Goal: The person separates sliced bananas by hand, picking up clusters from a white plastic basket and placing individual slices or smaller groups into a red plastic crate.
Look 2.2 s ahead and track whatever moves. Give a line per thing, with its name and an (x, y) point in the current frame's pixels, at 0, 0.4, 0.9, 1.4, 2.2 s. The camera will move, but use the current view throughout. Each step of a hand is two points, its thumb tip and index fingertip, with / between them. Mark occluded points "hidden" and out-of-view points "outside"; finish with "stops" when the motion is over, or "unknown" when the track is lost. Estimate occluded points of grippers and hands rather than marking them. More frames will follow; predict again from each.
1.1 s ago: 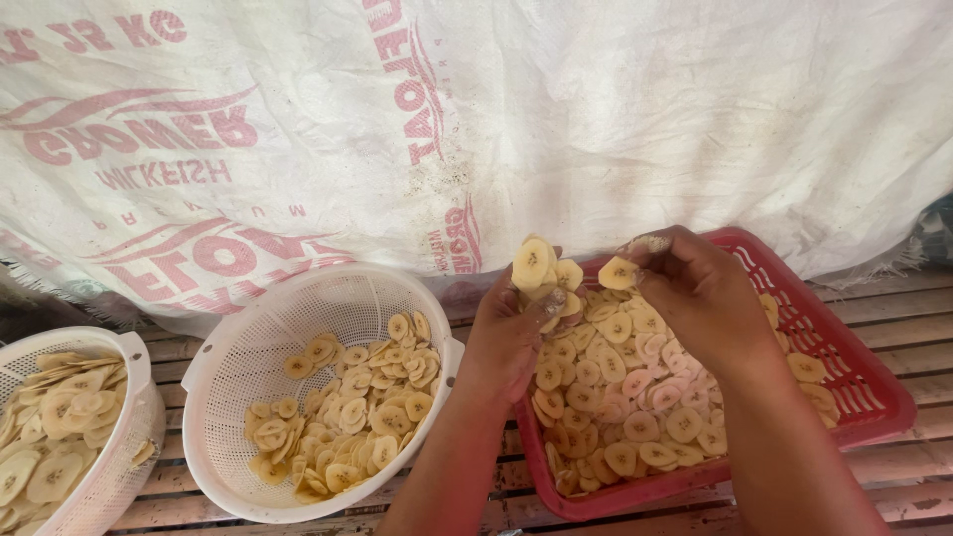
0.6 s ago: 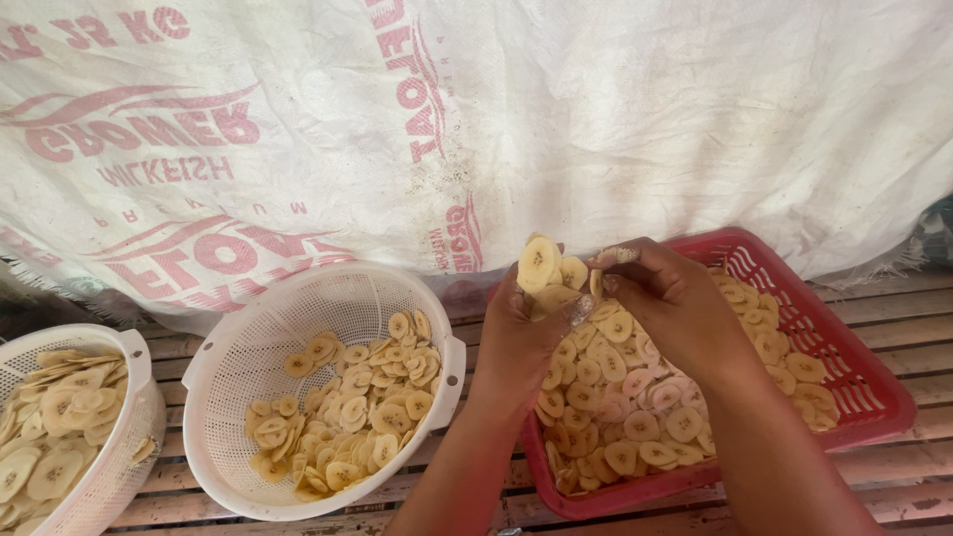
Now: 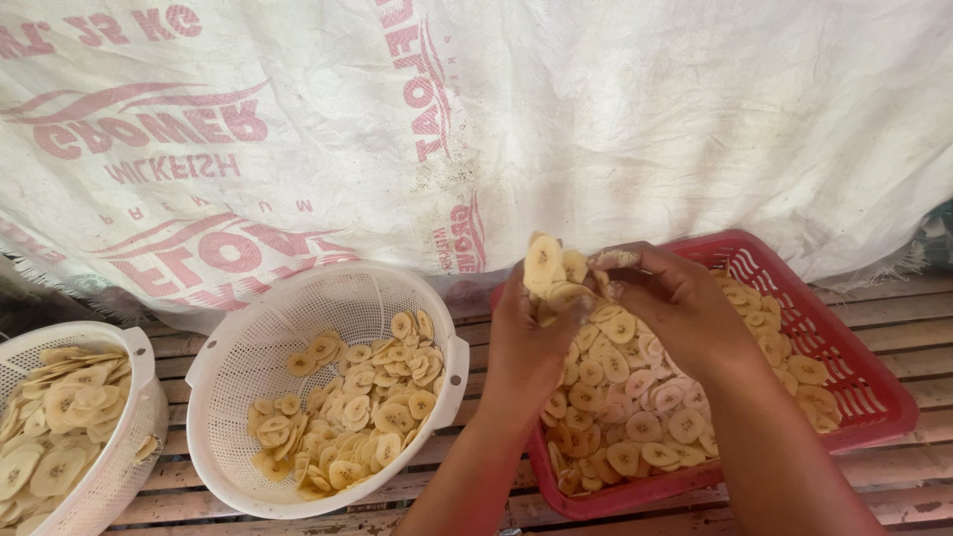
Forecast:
cluster of banana slices: (552, 274) (570, 288) (588, 286) (590, 289) (569, 293)
left hand: (584, 300)/(566, 255) (568, 307)/(582, 272) (571, 304)/(595, 280) (580, 303)/(596, 286) (570, 292)/(581, 279)
right hand: (611, 288)/(597, 265) (597, 295)/(589, 261) (624, 274)/(607, 253) (597, 293)/(594, 266) (604, 286)/(597, 264)

